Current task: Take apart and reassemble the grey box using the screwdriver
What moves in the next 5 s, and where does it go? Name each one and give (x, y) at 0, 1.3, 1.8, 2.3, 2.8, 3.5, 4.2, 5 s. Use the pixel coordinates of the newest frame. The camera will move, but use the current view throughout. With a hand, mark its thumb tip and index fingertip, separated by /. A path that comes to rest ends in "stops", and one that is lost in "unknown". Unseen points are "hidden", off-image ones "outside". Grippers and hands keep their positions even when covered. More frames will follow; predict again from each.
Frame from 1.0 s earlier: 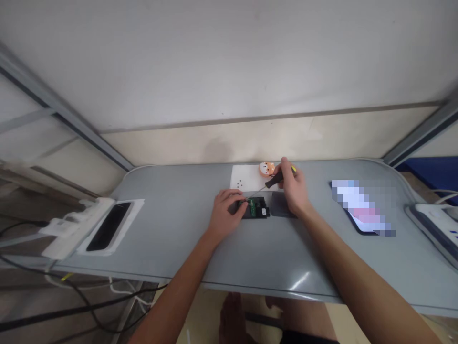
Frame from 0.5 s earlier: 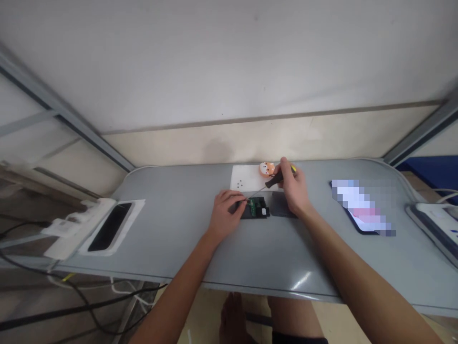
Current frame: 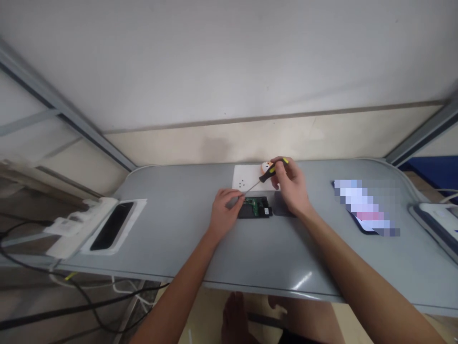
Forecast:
black and yellow screwdriver: (268, 175) (262, 180) (262, 180) (262, 181) (262, 181) (254, 185) (250, 180) (252, 182)
right hand: (278, 162)/(273, 165) (268, 168)/(264, 169) (270, 167)/(265, 169) (269, 168)/(265, 170) (269, 167)/(266, 170) (256, 175)/(253, 176) (241, 165)/(245, 170) (253, 162)/(255, 171)

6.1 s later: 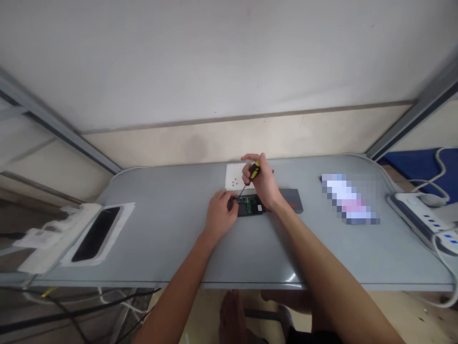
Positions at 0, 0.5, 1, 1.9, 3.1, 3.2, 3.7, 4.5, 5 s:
black and yellow screwdriver: (250, 178) (249, 178) (246, 178) (243, 183) (247, 181) (244, 183) (279, 170) (291, 192) (265, 209)
grey box lid: (286, 201) (286, 201) (286, 201) (286, 201) (286, 201) (286, 201) (286, 201) (285, 197) (263, 210)
left hand: (234, 201)/(239, 198) (233, 201)/(238, 198) (234, 201)/(238, 198) (234, 202)/(239, 200) (235, 202)/(240, 201) (235, 202)/(240, 201) (237, 202)/(239, 197) (244, 222)/(243, 192) (246, 226)/(242, 193)
right hand: (256, 155)/(247, 165) (259, 154)/(248, 165) (252, 158)/(244, 165) (243, 163)/(241, 170) (253, 160)/(245, 166) (250, 161)/(243, 168) (288, 154)/(284, 152) (290, 205)/(281, 192) (271, 223)/(261, 206)

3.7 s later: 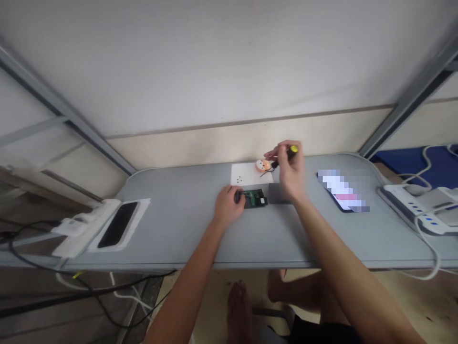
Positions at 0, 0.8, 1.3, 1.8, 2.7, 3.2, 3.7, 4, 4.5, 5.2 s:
black and yellow screwdriver: (276, 162) (290, 186) (267, 201) (284, 168) (265, 170) (275, 170) (269, 173) (270, 173) (263, 171) (271, 167)
grey box base with green circuit board: (253, 198) (255, 202) (255, 204) (258, 205) (259, 194) (259, 187) (259, 188) (260, 187) (259, 188) (255, 188)
grey box lid: (281, 193) (284, 190) (265, 202) (259, 200) (259, 191) (259, 181) (259, 181) (259, 181) (259, 181) (254, 182)
left hand: (241, 196)/(243, 192) (248, 213)/(246, 186) (250, 217)/(246, 188) (250, 216)/(246, 192) (249, 196)/(250, 191) (239, 180)/(244, 176) (243, 189)/(246, 183) (245, 187)/(247, 185) (244, 188)/(247, 188) (241, 186)/(244, 184)
right hand: (283, 148)/(280, 147) (288, 196)/(281, 186) (272, 212)/(263, 198) (285, 155)/(276, 160) (276, 158)/(268, 168) (288, 153)/(281, 165) (280, 155)/(274, 169) (280, 157)/(275, 169) (270, 161)/(266, 169) (282, 156)/(274, 165)

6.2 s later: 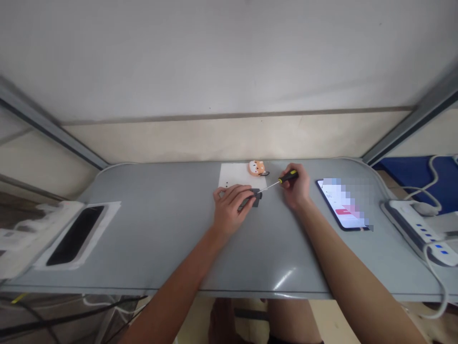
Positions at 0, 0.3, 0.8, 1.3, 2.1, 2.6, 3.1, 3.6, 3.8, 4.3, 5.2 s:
black and yellow screwdriver: (282, 180) (282, 180) (284, 178) (271, 177) (249, 181) (265, 173) (270, 174) (273, 172) (273, 173) (265, 180) (262, 183)
grey box base with green circuit board: (247, 199) (247, 199) (246, 199) (247, 198) (243, 198) (246, 198) (251, 208) (251, 208) (252, 205) (246, 201) (247, 201)
grey box lid: (248, 192) (248, 192) (248, 193) (247, 192) (243, 192) (245, 187) (248, 197) (252, 208) (253, 212) (246, 201) (247, 201)
left hand: (252, 196)/(254, 196) (252, 197)/(256, 194) (251, 198)/(256, 199) (247, 200)/(256, 197) (211, 188)/(218, 187) (232, 195)/(234, 192) (237, 196)/(239, 200) (246, 225)/(248, 199) (242, 211)/(243, 200) (227, 189)/(232, 204) (229, 198)/(234, 197)
right hand: (290, 166)/(289, 173) (290, 164)/(290, 173) (292, 165)/(292, 171) (285, 162)/(283, 171) (256, 175)/(253, 179) (281, 161)/(271, 169) (286, 161)/(277, 169) (290, 159)/(281, 168) (289, 161)/(282, 169) (277, 167)/(273, 176) (274, 169)/(269, 177)

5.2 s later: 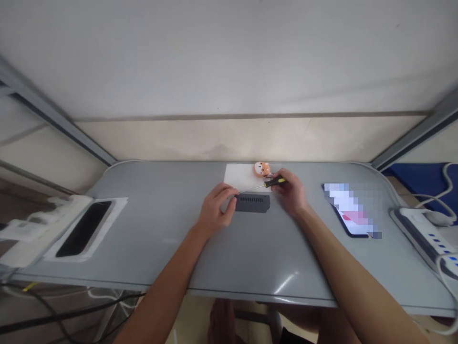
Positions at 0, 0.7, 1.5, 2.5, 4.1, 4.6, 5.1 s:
black and yellow screwdriver: (268, 184) (256, 184) (288, 179) (290, 178) hidden hidden hidden
left hand: (234, 199)/(240, 198) (229, 195)/(235, 188) (245, 202)/(250, 190) (251, 202)/(260, 194) (239, 195)/(242, 191) stops
right hand: (280, 171)/(275, 179) (262, 176)/(259, 182) (300, 166)/(296, 171) (303, 166)/(299, 171) unknown

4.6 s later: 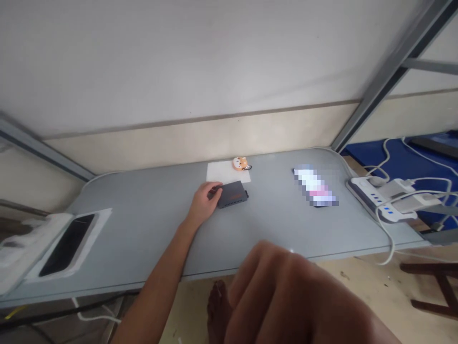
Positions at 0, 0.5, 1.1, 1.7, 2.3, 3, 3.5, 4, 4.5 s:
black and yellow screwdriver: hidden (327, 261) (259, 201) (262, 199) (262, 199) (263, 198) (241, 202) (243, 200) (253, 191)
left hand: (220, 189)/(222, 185) (220, 191)/(222, 183) (223, 197)/(227, 190) (215, 192)/(224, 190) (215, 193)/(224, 190) (213, 191)/(222, 188) (212, 190)/(221, 188) (217, 200)/(225, 193) (215, 208)/(225, 197)

